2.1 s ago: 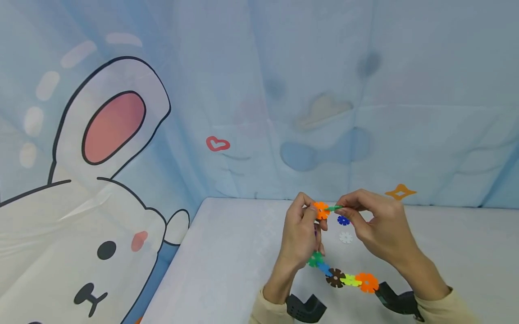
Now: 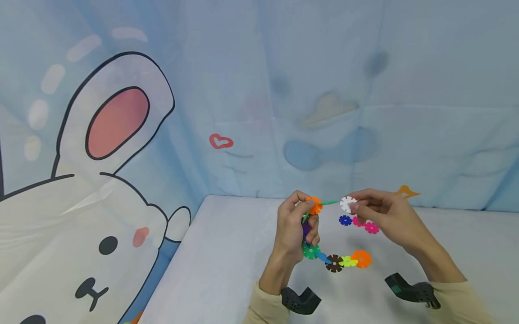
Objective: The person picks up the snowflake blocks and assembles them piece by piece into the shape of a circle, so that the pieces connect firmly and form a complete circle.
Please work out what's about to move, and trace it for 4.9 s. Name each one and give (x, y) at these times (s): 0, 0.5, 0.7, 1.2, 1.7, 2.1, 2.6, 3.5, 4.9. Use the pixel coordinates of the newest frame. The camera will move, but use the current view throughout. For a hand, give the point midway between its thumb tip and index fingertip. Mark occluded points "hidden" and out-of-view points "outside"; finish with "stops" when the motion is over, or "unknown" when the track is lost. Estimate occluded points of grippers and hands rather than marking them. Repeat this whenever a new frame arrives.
multicolored snowflake block chain: (311, 251) (313, 253) (316, 256) (319, 261) (320, 262) (324, 259) (319, 264) (316, 267) (335, 268)
green snowflake block: (328, 203) (331, 204) (334, 205) (335, 208) (333, 212) (331, 210) (316, 213) (321, 216) (323, 212)
white snowflake block: (348, 204) (351, 200) (350, 202) (347, 205) (344, 210) (344, 206) (325, 205) (330, 211) (329, 203)
dark blue snowflake block: (345, 221) (345, 221) (345, 221) (345, 221) (345, 221) (345, 221) (345, 221) (359, 229) (346, 204)
left hand: (325, 203) (328, 205) (330, 206) (332, 209) (332, 212) (339, 206) (333, 210) (337, 211) (338, 203)
right hand: (361, 203) (366, 198) (366, 198) (363, 204) (359, 206) (360, 203) (357, 200) (362, 229) (361, 206)

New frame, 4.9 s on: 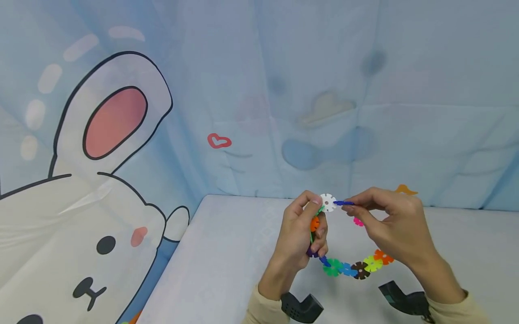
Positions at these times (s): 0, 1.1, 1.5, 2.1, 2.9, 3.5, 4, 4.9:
multicolored snowflake block chain: (332, 267) (328, 264) (326, 263) (330, 265) (335, 267) (334, 264) (337, 261) (335, 249)
green snowflake block: (320, 212) (313, 213) (313, 214) (314, 215) (308, 213) (312, 215) hidden hidden
dark blue snowflake block: (343, 203) (332, 204) (332, 205) (334, 205) (329, 200) (332, 203) (334, 205) (335, 205)
pink snowflake block: (358, 221) (358, 221) (358, 221) (359, 220) (357, 196) (348, 202) stops
right hand: (359, 206) (359, 198) (367, 219) (369, 223) (367, 195) (361, 198) stops

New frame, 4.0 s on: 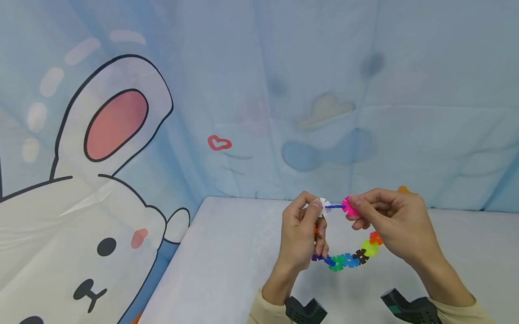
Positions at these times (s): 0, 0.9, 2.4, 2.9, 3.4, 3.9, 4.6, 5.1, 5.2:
multicolored snowflake block chain: (337, 263) (335, 251) (337, 263) (341, 267) (344, 265) (346, 264) (348, 262) (345, 259) (344, 258)
white snowflake block: (324, 206) (323, 207) (309, 217) (312, 222) (312, 222) (311, 222) hidden hidden hidden
dark blue snowflake block: (334, 207) (335, 207) (315, 208) (319, 212) (320, 212) (318, 211) (323, 215) stops
pink snowflake block: (350, 206) (348, 205) (329, 200) (332, 206) (332, 205) (331, 205) (335, 208) stops
pink snowflake block: (375, 236) (375, 236) (375, 236) (382, 239) (378, 217) (371, 202) (358, 213) (352, 213) (351, 213)
right hand: (362, 204) (360, 202) (401, 212) (390, 237) (389, 214) (378, 198) (364, 207) (359, 206) (358, 206)

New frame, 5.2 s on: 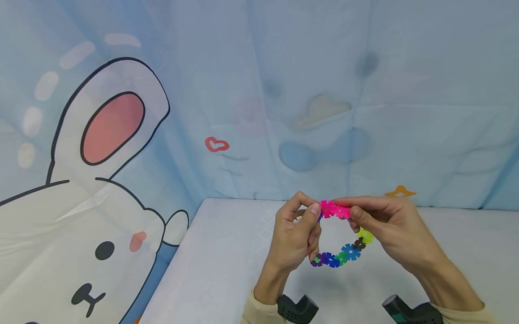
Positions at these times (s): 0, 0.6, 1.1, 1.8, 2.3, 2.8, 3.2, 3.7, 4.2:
multicolored snowflake block chain: (342, 257) (351, 254) (351, 253) (356, 260) (363, 260) (367, 256) (362, 255) (356, 240) (358, 235)
green snowflake block: hidden hidden (294, 232) hidden hidden hidden (302, 239) (309, 213) (326, 202)
white snowflake block: hidden hidden (294, 219) (301, 233) (300, 230) (299, 226) (298, 224) (309, 201) (329, 193)
dark blue snowflake block: (319, 217) (302, 206) (298, 206) (308, 221) (310, 222) (311, 222) (308, 213) (319, 193) (339, 190)
pink snowflake block: (328, 209) (309, 197) (305, 197) (316, 212) (315, 213) (316, 212) (317, 203) (329, 187) (349, 187)
pink snowflake block: (342, 212) (325, 196) (322, 197) (334, 215) (334, 214) (333, 212) (333, 204) (342, 189) (360, 193)
left hand: (332, 211) (317, 202) (312, 202) (321, 214) (322, 215) (325, 214) (316, 202) (314, 197) (344, 220)
right hand: (355, 205) (392, 183) (373, 206) (369, 216) (370, 218) (367, 215) (363, 206) (367, 192) (379, 198)

